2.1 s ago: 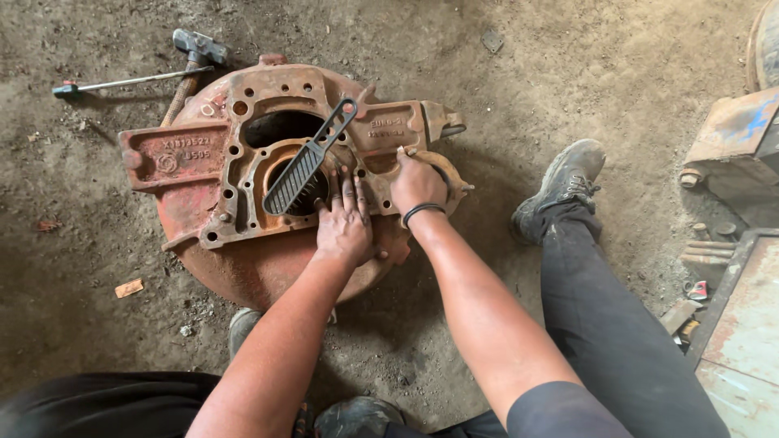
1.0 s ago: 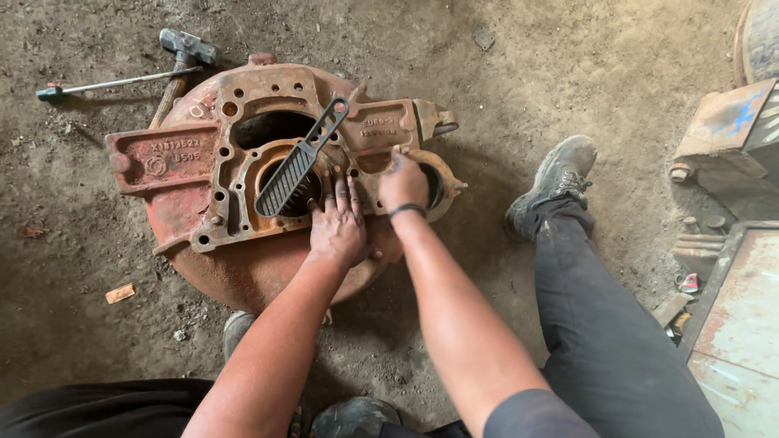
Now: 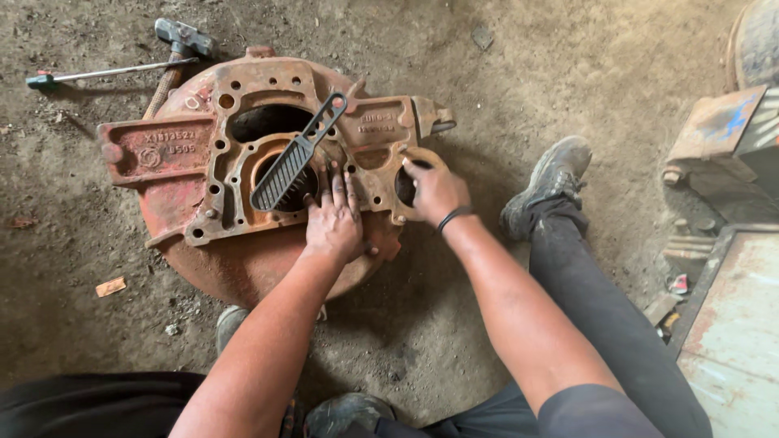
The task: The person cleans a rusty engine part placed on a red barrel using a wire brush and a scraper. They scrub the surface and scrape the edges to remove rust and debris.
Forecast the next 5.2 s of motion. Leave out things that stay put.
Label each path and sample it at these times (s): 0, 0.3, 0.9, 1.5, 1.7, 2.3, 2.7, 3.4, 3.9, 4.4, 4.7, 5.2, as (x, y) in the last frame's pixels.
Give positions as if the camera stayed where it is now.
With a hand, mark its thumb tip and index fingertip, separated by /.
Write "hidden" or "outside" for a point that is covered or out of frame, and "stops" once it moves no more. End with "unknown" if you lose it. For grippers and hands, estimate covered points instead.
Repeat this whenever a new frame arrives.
black wire brush: (299, 152) (299, 152) (299, 152) (299, 152) (299, 152) (299, 152) (299, 152) (299, 152) (299, 152) (299, 152) (300, 140) (296, 135)
thin metal scraper blade: (408, 163) (414, 188) (420, 204) (400, 233) (392, 228) (386, 212) (387, 210) (427, 207) (414, 210) (435, 223) (440, 179) (430, 186)
left hand: (376, 252)/(344, 171) (369, 230)/(340, 161) (370, 196)/(349, 178) (351, 248)/(332, 196) (338, 267)/(314, 199) (332, 258)/(314, 200) (342, 267)/(315, 200) (335, 265)/(314, 195) (337, 267)/(315, 195) (346, 269)/(315, 197) (347, 276)/(335, 194) (338, 235)/(348, 189)
right hand: (420, 185)/(404, 163) (416, 197)/(410, 176) (422, 211)/(424, 204) (407, 239)/(406, 236) (397, 238)/(395, 243) (386, 224)/(383, 233) (387, 219)/(385, 227) (431, 214)/(430, 217) (418, 218)/(419, 216) (437, 224)/(438, 226) (450, 184)/(452, 176) (431, 176)/(437, 176)

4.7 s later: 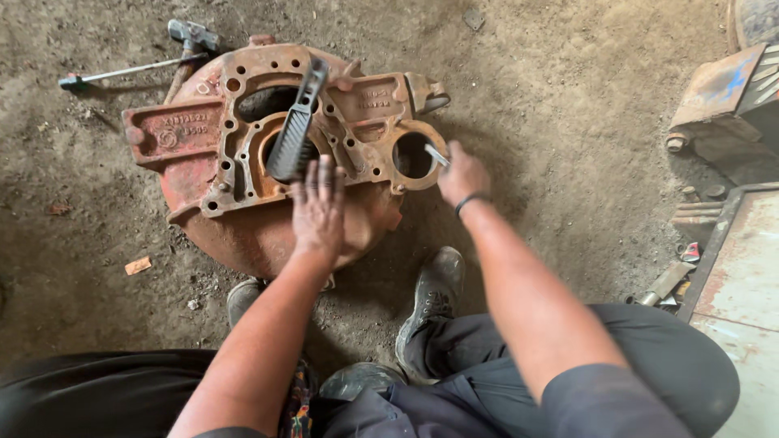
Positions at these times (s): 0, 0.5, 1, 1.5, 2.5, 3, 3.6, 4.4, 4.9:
thin metal scraper blade: (438, 157) (429, 165) (421, 173) (398, 172) (416, 152) (426, 141) (423, 131) (424, 132) (398, 148)
left hand: (350, 251)/(336, 173) (341, 214)/(348, 169) (352, 217)/(344, 164) (340, 208)/(349, 163) (337, 217)/(353, 169) (332, 217)/(353, 168) (346, 237)/(349, 176) (343, 216)/(355, 169) (349, 217)/(354, 176)
right hand: (447, 161)/(449, 154) (429, 154)/(436, 155) (437, 167)/(430, 169) (403, 171)/(399, 165) (430, 148)/(422, 145) (417, 142)/(423, 150) (412, 131)/(414, 139) (406, 137)/(409, 142) (388, 150)/(395, 160)

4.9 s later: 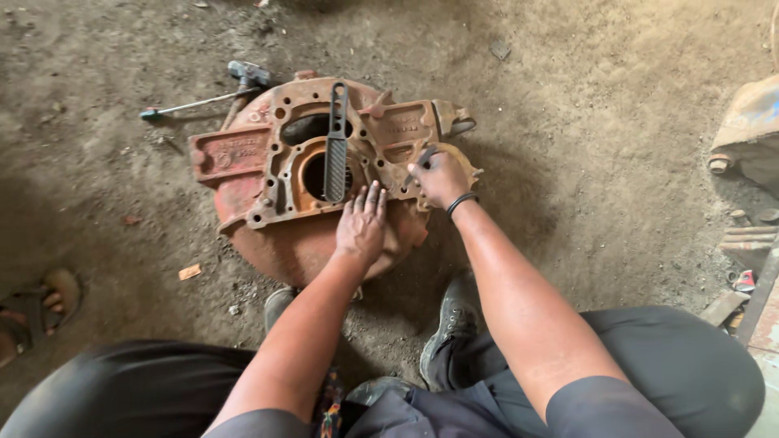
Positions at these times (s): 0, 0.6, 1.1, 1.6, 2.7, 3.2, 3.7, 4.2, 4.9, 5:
thin metal scraper blade: (421, 163) (386, 219) (366, 239) (393, 221) (386, 205) (381, 207) (372, 217) (383, 209) (388, 204) (390, 205)
left hand: (374, 228)/(380, 189) (378, 224)/(376, 221) (356, 240)/(349, 235) (346, 242)/(333, 228) (344, 252)/(325, 216) (341, 254)/(324, 217) (343, 256)/(325, 213) (356, 268)/(323, 217) (362, 266)/(324, 214) (366, 265)/(325, 215)
right hand: (412, 165)/(418, 174) (396, 208)/(398, 216) (382, 244)/(371, 235) (402, 248)/(394, 221) (387, 213)/(385, 204) (388, 211)/(389, 210) (373, 216)/(371, 220) (378, 198)/(383, 203) (374, 201)/(376, 206) (374, 200)/(376, 205)

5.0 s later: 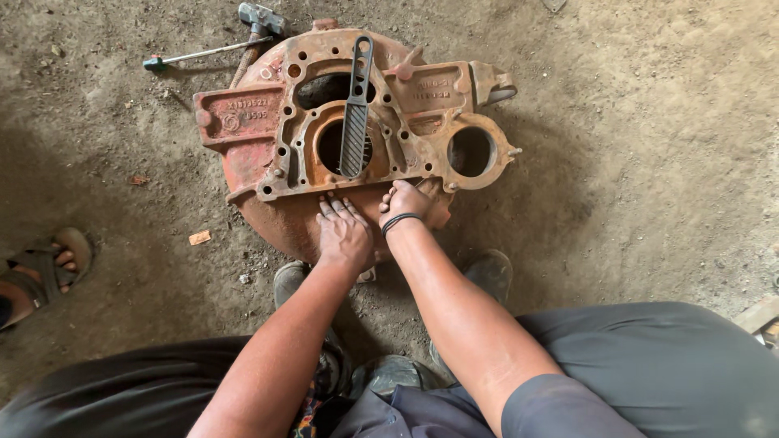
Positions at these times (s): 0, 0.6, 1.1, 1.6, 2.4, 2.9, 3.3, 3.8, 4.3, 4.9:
black wire brush: (357, 107) (357, 107) (357, 107) (357, 107) (386, 169) (475, 167) (444, 195) (470, 159) (477, 150) (465, 149)
thin metal scraper blade: (414, 186) (414, 185) (406, 202) (362, 203) hidden hidden (334, 213) (342, 226) (344, 223) (343, 233)
left hand: (383, 255)/(341, 198) (372, 250)/(341, 202) (359, 233)/(341, 197) (357, 189)/(351, 197) (395, 186)/(387, 154) (357, 187)/(347, 163) (377, 193)/(371, 161) (386, 203)/(370, 167) (392, 205)/(377, 167) (387, 209)/(371, 169)
right hand: (396, 180)/(399, 186) (397, 182)/(398, 189) (393, 197)/(398, 208) (367, 215)/(365, 210) (451, 168)/(466, 113) (479, 181)/(487, 141) (441, 220)/(448, 179) (461, 171)/(462, 134) (470, 165)/(471, 131) (463, 166)/(463, 127)

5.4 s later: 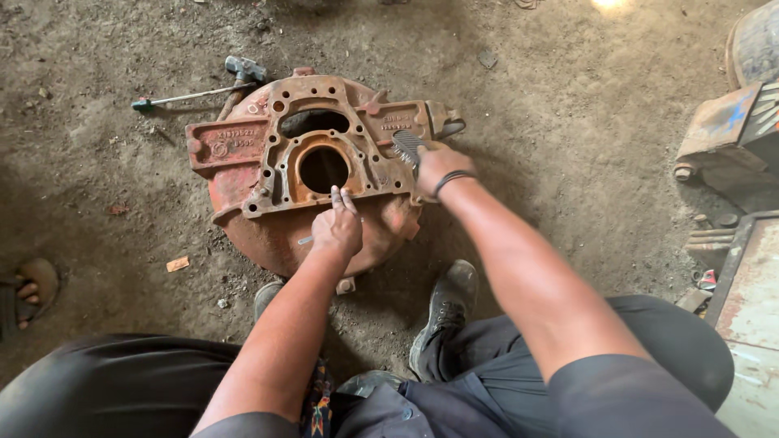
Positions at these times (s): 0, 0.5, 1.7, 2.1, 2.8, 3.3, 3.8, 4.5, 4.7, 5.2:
black wire brush: (425, 162) (418, 171) (424, 166) (418, 167) (414, 171) (430, 170) (412, 181) (397, 205) (386, 182) (387, 165)
left hand: (346, 231)/(340, 188) (345, 227)/(339, 188) (348, 228)/(340, 189) (349, 224)/(341, 186) (349, 226)/(340, 187) (351, 227)/(339, 190) (351, 223)/(344, 188) (350, 224)/(343, 190) (350, 214)/(344, 184) (350, 214)/(349, 204)
right hand: (425, 163)/(422, 147) (417, 188)/(399, 167) (428, 169)/(422, 151) (424, 180)/(416, 147) (413, 185)/(410, 155) (426, 170)/(417, 148) (416, 195)/(414, 158) (396, 231)/(404, 197) (386, 200)/(396, 167) (382, 185)/(398, 149)

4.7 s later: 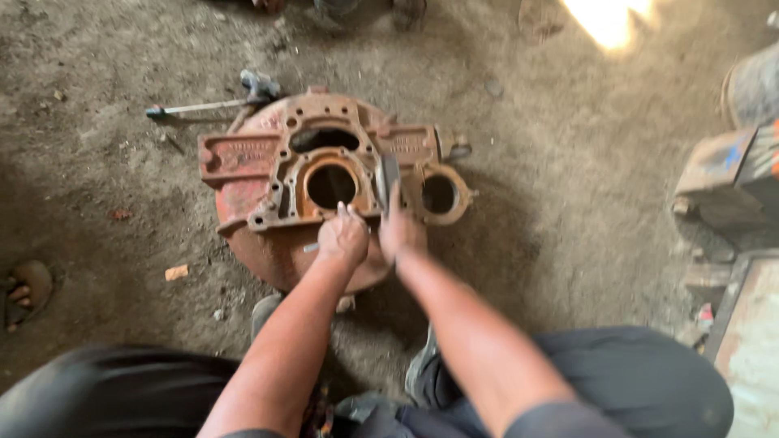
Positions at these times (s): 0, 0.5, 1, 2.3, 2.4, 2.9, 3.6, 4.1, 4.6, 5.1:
black wire brush: (389, 202) (390, 185) (396, 185) (442, 198) (445, 216) (446, 237) (431, 215) stops
left hand: (353, 232)/(348, 202) (353, 232)/(352, 222) (353, 233)/(350, 213) (356, 220)/(358, 225) (357, 219)/(358, 222) (354, 217)/(350, 214) stops
right hand: (388, 220)/(400, 188) (386, 205)/(403, 171) (386, 204)/(408, 171) (438, 204)/(448, 206) (445, 220)/(452, 230) (449, 237)/(457, 267) (432, 212)/(449, 232) (433, 217)/(445, 236) (431, 220)/(443, 242) (432, 229)/(439, 258)

